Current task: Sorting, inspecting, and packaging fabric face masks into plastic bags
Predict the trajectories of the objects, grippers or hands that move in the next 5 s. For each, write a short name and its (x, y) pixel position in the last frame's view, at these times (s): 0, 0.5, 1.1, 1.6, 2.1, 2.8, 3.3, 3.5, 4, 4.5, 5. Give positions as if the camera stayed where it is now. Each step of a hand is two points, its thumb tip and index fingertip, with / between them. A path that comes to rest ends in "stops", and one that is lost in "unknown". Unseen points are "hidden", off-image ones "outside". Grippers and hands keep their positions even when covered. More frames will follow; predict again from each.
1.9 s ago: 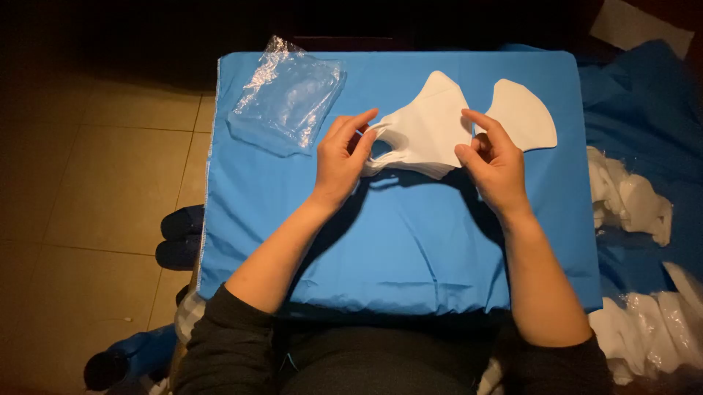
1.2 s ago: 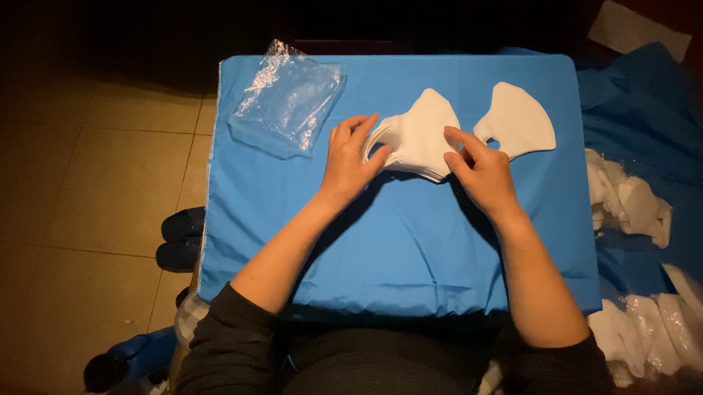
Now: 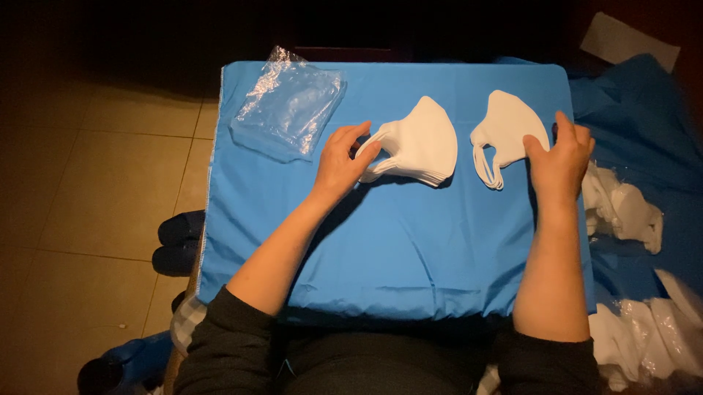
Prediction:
white face mask: (511, 126) (513, 123) (527, 106) (447, 128) (426, 132) stops
left hand: (376, 145)/(373, 127) (376, 144)/(373, 126) (377, 143)/(371, 120) (400, 164)/(391, 116) (370, 134)/(371, 113) (371, 152)/(379, 126) (370, 150)/(375, 125) (380, 150)/(371, 121) (374, 141)/(371, 120) stops
right hand: (528, 138)/(560, 111) (528, 139)/(549, 116) (560, 121)/(566, 117) (476, 146)/(488, 123) (456, 146)/(465, 118) (445, 149)/(440, 135) (449, 149)/(445, 137) (503, 131)/(508, 115) (525, 139)/(556, 108) (543, 137)/(545, 114) (558, 125)/(559, 119)

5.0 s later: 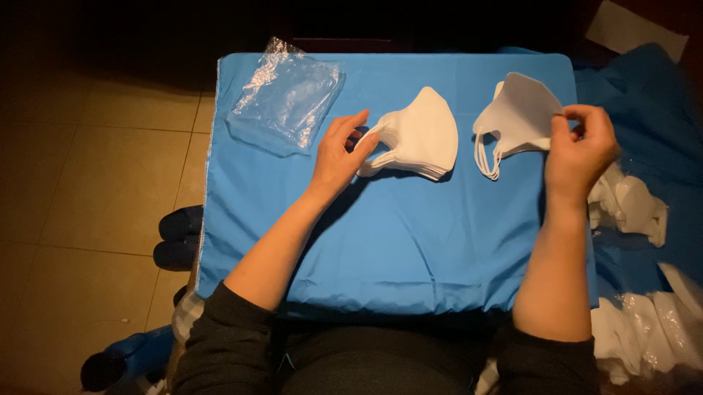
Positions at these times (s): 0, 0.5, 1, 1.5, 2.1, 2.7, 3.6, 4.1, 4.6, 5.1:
white face mask: (521, 113) (454, 126) (435, 117) (423, 128) (421, 130) (423, 129) (423, 129) hidden hidden hidden
white face mask: hidden (517, 116) (517, 116) (517, 116) (517, 116) (517, 116) (519, 111) (438, 131) (429, 127) (420, 129)
left hand: (374, 136)/(370, 114) (409, 189)/(399, 116) (371, 132)/(369, 107) (371, 141)/(373, 119) (364, 146)/(376, 122) (375, 143)/(372, 117) (375, 139)/(371, 116) (404, 168)/(388, 108) (372, 133)/(373, 111) (370, 135)/(371, 115)
right hand: (563, 118)/(564, 112) (492, 136)/(498, 126) (466, 133)/(479, 104) (453, 140)/(453, 119) (448, 146)/(437, 133) (524, 125)/(540, 100) (554, 120)/(552, 115) (469, 143)/(479, 121) (461, 137)/(473, 108) (447, 141)/(455, 116)

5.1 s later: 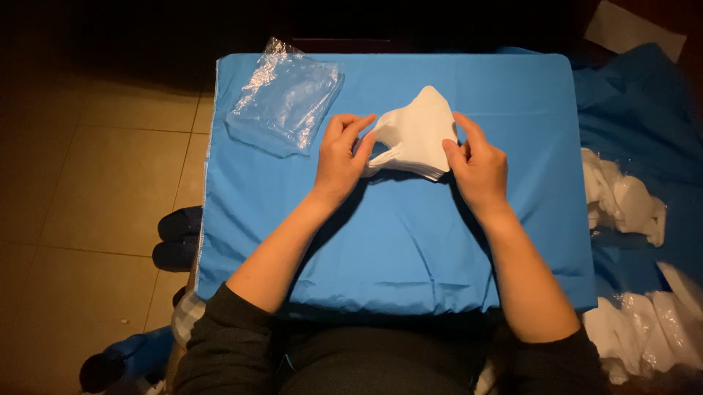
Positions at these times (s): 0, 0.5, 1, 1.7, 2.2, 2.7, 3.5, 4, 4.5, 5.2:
stack of white face masks: (420, 137) (416, 135) (418, 137) (409, 148) stops
left hand: (370, 135)/(371, 115) (387, 135)/(369, 115) (427, 139)/(393, 129) (392, 173)/(400, 136) (387, 171)/(399, 136) (388, 170)/(400, 138) (385, 174)/(398, 140) (386, 174)/(397, 140) (394, 162)/(398, 141) (389, 165)/(398, 138)
right hand: (447, 141)/(455, 116) (427, 150)/(452, 114) (426, 152)/(453, 116) (411, 166)/(432, 115) (405, 159)/(422, 125) (413, 172)/(433, 114) (416, 172)/(442, 111) (413, 178)/(432, 114) (417, 169)/(436, 112) (416, 170)/(430, 116)

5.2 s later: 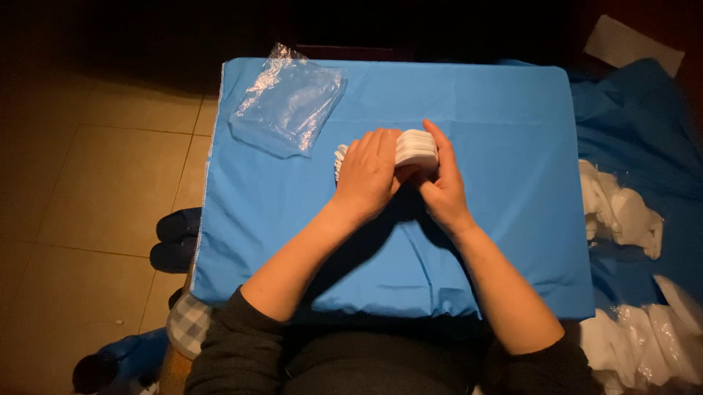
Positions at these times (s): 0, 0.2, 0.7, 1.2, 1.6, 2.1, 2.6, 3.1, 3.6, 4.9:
stack of white face masks: (411, 151) (412, 149) (414, 158) (410, 163) (408, 163) (409, 166) (406, 171) stops
clear plastic bag: (288, 103) (288, 103) (288, 103) (288, 103) (302, 99) (326, 96) (381, 101) (393, 112) stops
left hand: (390, 168)/(399, 141) (398, 188)/(395, 128) (371, 198)/(369, 172) (279, 123)/(289, 115) (274, 133)/(272, 96) (303, 112)/(300, 113) (375, 136)/(365, 110) (391, 152)/(388, 125) (377, 145)/(386, 125) (391, 142)/(396, 124)
right hand: (416, 174)/(431, 120) (423, 168)/(443, 117) (429, 168)/(447, 116) (425, 174)/(425, 143) (424, 173)/(418, 143) (422, 176)/(423, 146) (423, 180)/(420, 149) (418, 180)/(414, 150) stops

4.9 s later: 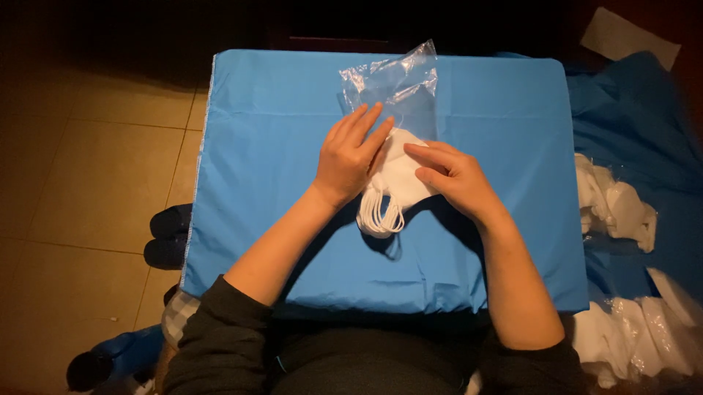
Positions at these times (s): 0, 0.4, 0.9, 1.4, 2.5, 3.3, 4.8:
stack of white face masks: (401, 171) (401, 168) (396, 161) (390, 158) (399, 138) (405, 118) (393, 100)
left hand: (388, 138)/(393, 119) (382, 156)/(353, 105) (387, 163)/(376, 144) (378, 152)/(372, 142) (362, 145)/(368, 142) (360, 149)/(367, 131) (342, 159)/(350, 134)
right hand: (419, 174)/(409, 148) (417, 170)/(417, 140) (411, 165)/(412, 143) (415, 189)/(399, 139) (417, 147)/(392, 124) (409, 135)/(377, 110) (408, 151)/(399, 117)

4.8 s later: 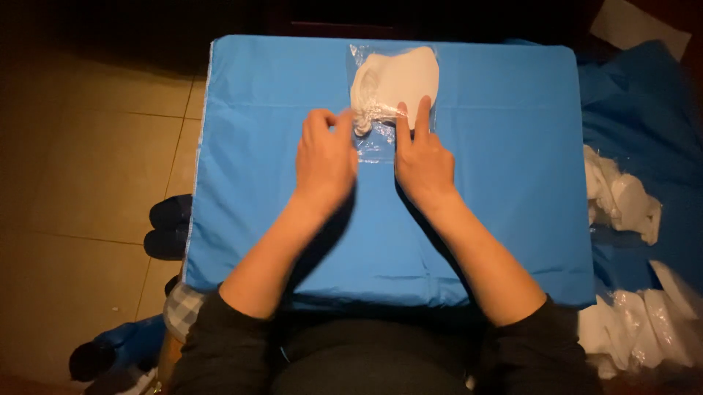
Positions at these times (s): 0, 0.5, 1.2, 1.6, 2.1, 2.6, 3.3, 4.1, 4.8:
left hand: (343, 147)/(352, 121) (383, 134)/(357, 87) (380, 134)/(377, 80) (362, 111)/(380, 85) (363, 132)/(367, 100) (361, 126)/(368, 111) (363, 136)/(360, 127) (363, 119)/(356, 118) (371, 126)/(367, 110)
right hand: (412, 139)/(404, 103) (409, 139)/(404, 102) (414, 132)/(414, 143) (402, 119)/(400, 104) (408, 120)/(399, 105) (384, 185)/(370, 159) (421, 166)/(415, 158) (424, 124)/(425, 125) (420, 127)/(431, 118)

